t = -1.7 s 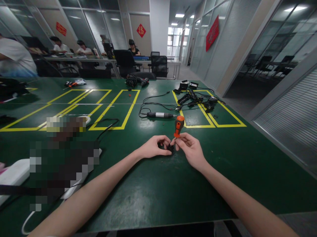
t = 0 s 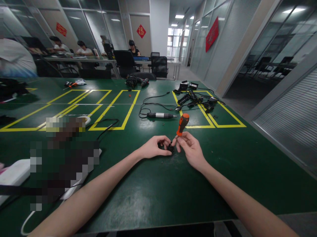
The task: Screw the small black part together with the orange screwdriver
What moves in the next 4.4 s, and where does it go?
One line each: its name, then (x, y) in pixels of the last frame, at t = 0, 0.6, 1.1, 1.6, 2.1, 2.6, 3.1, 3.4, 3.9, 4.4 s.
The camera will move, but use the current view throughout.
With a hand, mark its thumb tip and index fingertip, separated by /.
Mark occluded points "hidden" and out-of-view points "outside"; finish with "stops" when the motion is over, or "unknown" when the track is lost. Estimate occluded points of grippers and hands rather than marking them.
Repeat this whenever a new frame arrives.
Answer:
left hand: (173, 155)/(171, 148) (173, 155)/(171, 148) (173, 155)/(171, 148) (173, 155)/(171, 148) (173, 155)/(171, 148) (173, 155)/(171, 147) (173, 155)/(172, 148) (173, 155)/(173, 149) (173, 156)/(173, 148) (171, 140)/(174, 135)
right hand: (177, 137)/(176, 138) (176, 139)/(178, 140) (177, 138)/(174, 140) (176, 139)/(176, 140) (177, 138)/(175, 139) (175, 139)/(174, 141) (176, 137)/(174, 141) (176, 140)/(177, 139) (175, 140)/(175, 143) (176, 138)/(174, 144)

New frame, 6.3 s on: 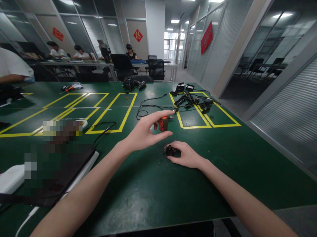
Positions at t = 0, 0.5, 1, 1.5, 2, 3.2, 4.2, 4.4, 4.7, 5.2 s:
left hand: (170, 133)/(175, 112) (168, 133)/(176, 110) (169, 134)/(177, 109) (171, 137)/(177, 113) (170, 136)/(177, 113) (170, 137)/(176, 115) (169, 137)/(177, 115) (167, 136)/(177, 113) (169, 139)/(178, 111) (167, 139)/(177, 110)

